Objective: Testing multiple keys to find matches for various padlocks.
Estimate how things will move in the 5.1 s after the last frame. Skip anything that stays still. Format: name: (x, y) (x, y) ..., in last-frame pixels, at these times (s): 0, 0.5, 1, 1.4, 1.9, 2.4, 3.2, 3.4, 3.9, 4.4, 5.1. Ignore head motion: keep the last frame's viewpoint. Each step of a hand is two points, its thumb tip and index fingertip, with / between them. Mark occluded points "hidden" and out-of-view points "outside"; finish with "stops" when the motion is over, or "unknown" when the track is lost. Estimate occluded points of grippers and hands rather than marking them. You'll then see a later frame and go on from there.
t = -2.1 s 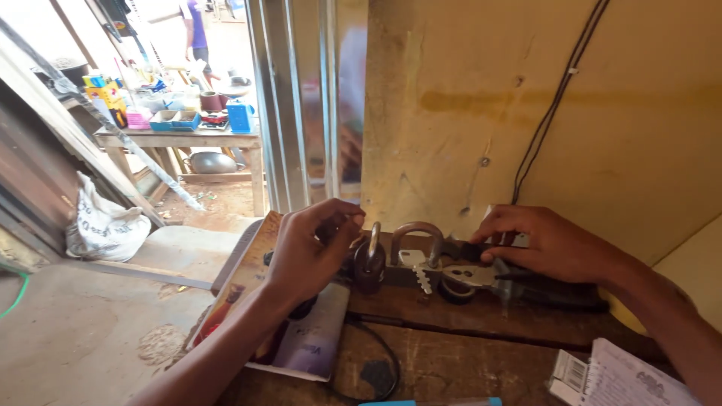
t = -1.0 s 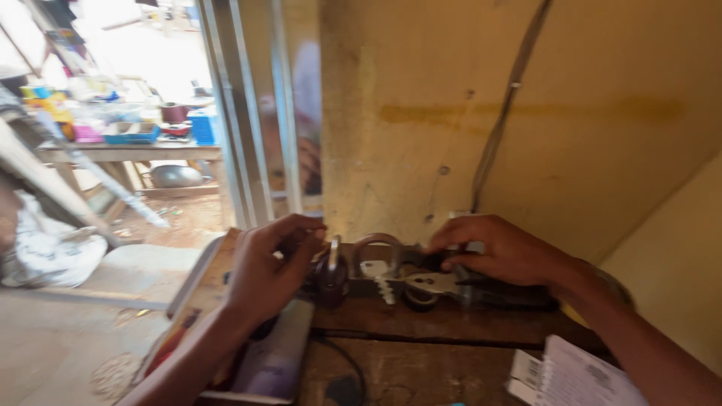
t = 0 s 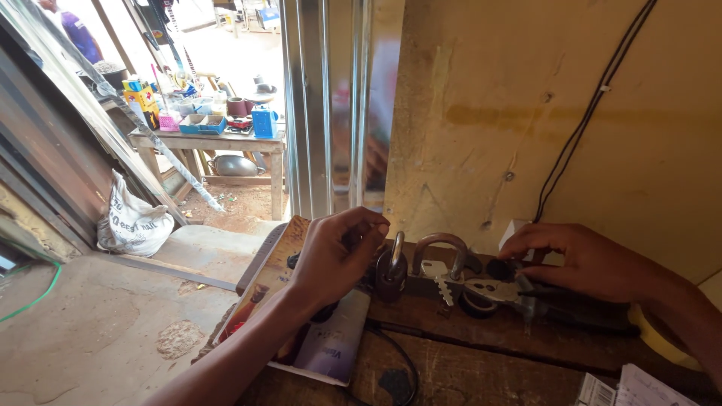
left hand: (382, 229)/(383, 228) (383, 230)/(384, 224) (382, 231)/(385, 224) (381, 230)/(382, 224) (387, 230)/(386, 230) (382, 232)/(385, 228) (386, 227)/(387, 223) (387, 224)/(388, 222) (395, 224)/(395, 227) (394, 224)/(395, 225) (403, 244)/(403, 224)
right hand: (519, 275)/(498, 255) (530, 274)/(507, 257) (523, 272)/(502, 258) (523, 273)/(504, 259) (519, 274)/(499, 258) (514, 255)/(503, 248) (504, 237)/(501, 220) (504, 231)/(503, 217) (503, 238)/(507, 236) (499, 262)/(500, 242) (499, 263)/(499, 244)

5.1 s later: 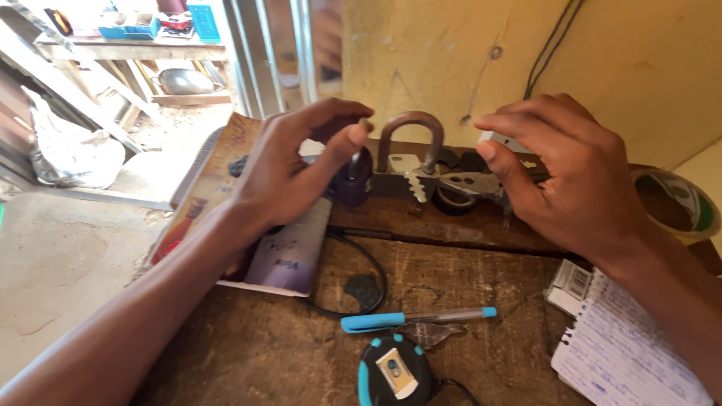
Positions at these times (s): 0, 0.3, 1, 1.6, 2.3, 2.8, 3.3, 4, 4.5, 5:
round maroon padlock with chrome shackle: (354, 171) (362, 165) (345, 132) (381, 83) (408, 103) (408, 108) (418, 124) stops
silver toothed key: (410, 175) (410, 175) (410, 175) (410, 175) (410, 175) (410, 175) (410, 175) (410, 175) (412, 164) (470, 175)
left hand: (363, 131)/(367, 113) (376, 149)/(374, 112) (366, 142)/(366, 95) (375, 57)/(399, 63) (396, 94)/(427, 99) (388, 84)/(415, 99) (362, 65)/(384, 87) (368, 114)/(361, 113) (406, 214)/(421, 201) (441, 199)/(457, 177)
right hand: (484, 149)/(485, 125) (488, 152)/(491, 127) (499, 150)/(498, 127) (504, 128)/(498, 116) (508, 128)/(508, 118) (527, 112)/(525, 98) (524, 118)/(524, 103) (495, 158)/(494, 139) (485, 180)/(478, 155) (499, 189)/(469, 155)

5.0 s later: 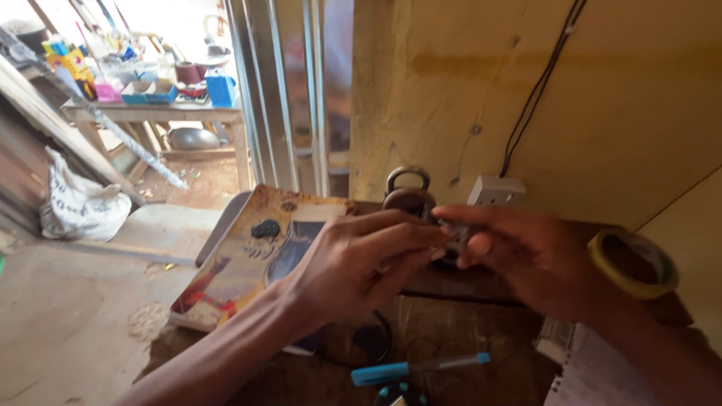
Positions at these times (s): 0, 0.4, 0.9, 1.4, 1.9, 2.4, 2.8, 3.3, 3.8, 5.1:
rectangular padlock with rusty shackle: (408, 211) (408, 211) (408, 211) (408, 211) (408, 211) (408, 211) (408, 211) (408, 211) (403, 227) (542, 173)
silver toothed key: (448, 235) (440, 227) (463, 220) (467, 194) (449, 243) (422, 261) (416, 268) (391, 280) stops
left hand: (425, 256)/(437, 237) (420, 246)/(428, 226) (420, 241)/(432, 225) (401, 218)/(409, 197) (400, 228)/(397, 178) (414, 270)/(403, 249) (395, 283)/(400, 268) (374, 282)/(375, 272) (393, 211)/(389, 194) (398, 206)/(397, 179)
right hand: (474, 245)/(448, 216) (475, 234)/(460, 215) (484, 231)/(470, 204) (492, 211)/(486, 196) (475, 244)/(475, 230) (451, 278)/(446, 266) (448, 284)/(435, 268) (449, 285)/(434, 271) (468, 223)/(466, 207) (540, 192)/(534, 174)

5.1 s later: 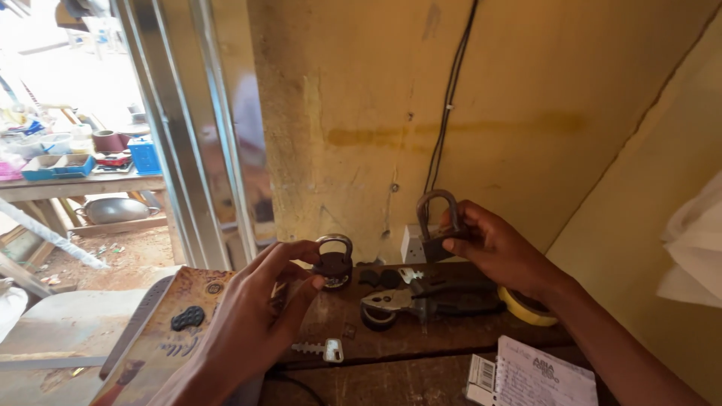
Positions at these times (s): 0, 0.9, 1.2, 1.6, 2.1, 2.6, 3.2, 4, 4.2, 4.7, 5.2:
rectangular padlock with rusty shackle: (442, 229) (476, 252) (467, 252) (463, 254) stops
left hand: (316, 278)/(314, 251) (314, 281)/(304, 250) (311, 292)/(304, 244) (311, 298)/(309, 248) (320, 310)/(315, 249) (318, 308)/(309, 247) (338, 287)/(328, 225) (338, 289)/(330, 227) (341, 290)/(329, 225) (332, 279)/(312, 221) (307, 279)/(304, 241)
right hand: (446, 244)/(440, 228) (473, 270)/(487, 256) (468, 271)/(466, 247) (461, 271)/(445, 238) (461, 270)/(441, 234) (490, 202)/(468, 186) (483, 188)/(473, 192) (488, 198)/(481, 193) (493, 197)/(485, 194) (472, 211)/(472, 202) (442, 236)/(443, 228)

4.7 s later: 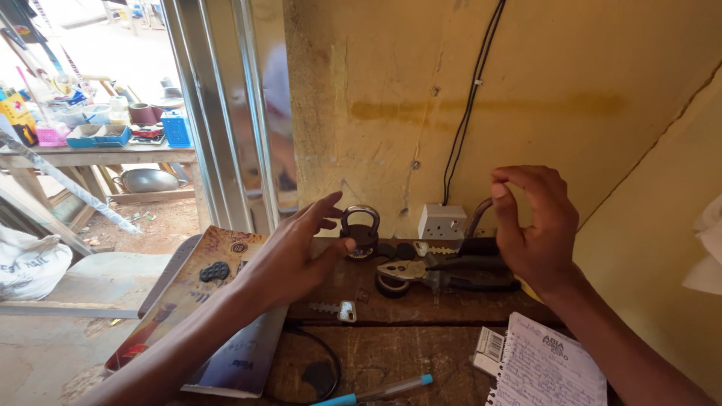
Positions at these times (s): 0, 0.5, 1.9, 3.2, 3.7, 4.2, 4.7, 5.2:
key with black textured head: (214, 272) (214, 272) hidden (317, 258) (329, 255) stops
left hand: (352, 245)/(335, 189) (329, 243)/(326, 208) (211, 274)/(223, 270) (307, 259)/(311, 243) (320, 268)/(326, 253) (324, 274)/(330, 255) (326, 274)/(327, 246) (324, 277)/(325, 237)
right hand: (497, 187)/(498, 178) (464, 211)/(466, 202) (424, 240)/(414, 229) (416, 248)/(412, 235) (418, 248)/(414, 236) stops

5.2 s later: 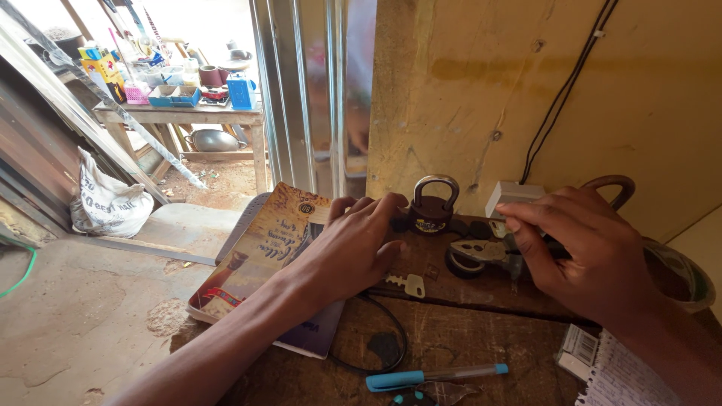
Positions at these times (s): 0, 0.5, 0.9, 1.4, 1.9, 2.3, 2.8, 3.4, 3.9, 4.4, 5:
silver toothed key: (406, 283) (406, 283) (406, 283) (406, 283) (406, 283) (413, 287) (397, 260) (380, 232) (381, 233) (379, 227) (377, 220)
left hand: (397, 246)/(401, 204) (401, 245)/(401, 210) (404, 246)/(401, 211) (404, 244)/(404, 210) (422, 250)/(420, 240) (409, 301)/(429, 285) (382, 225)/(399, 207) (371, 225)/(370, 205) (372, 228)/(379, 211) (373, 237)/(377, 230) (391, 230)/(389, 207)
right hand: (512, 227)/(509, 212) (511, 225)/(510, 211) (511, 223)/(511, 211) (508, 223)/(505, 214) (499, 252)/(485, 236) (505, 250)/(489, 238) (503, 246)/(488, 232) (503, 248)/(488, 233) stops

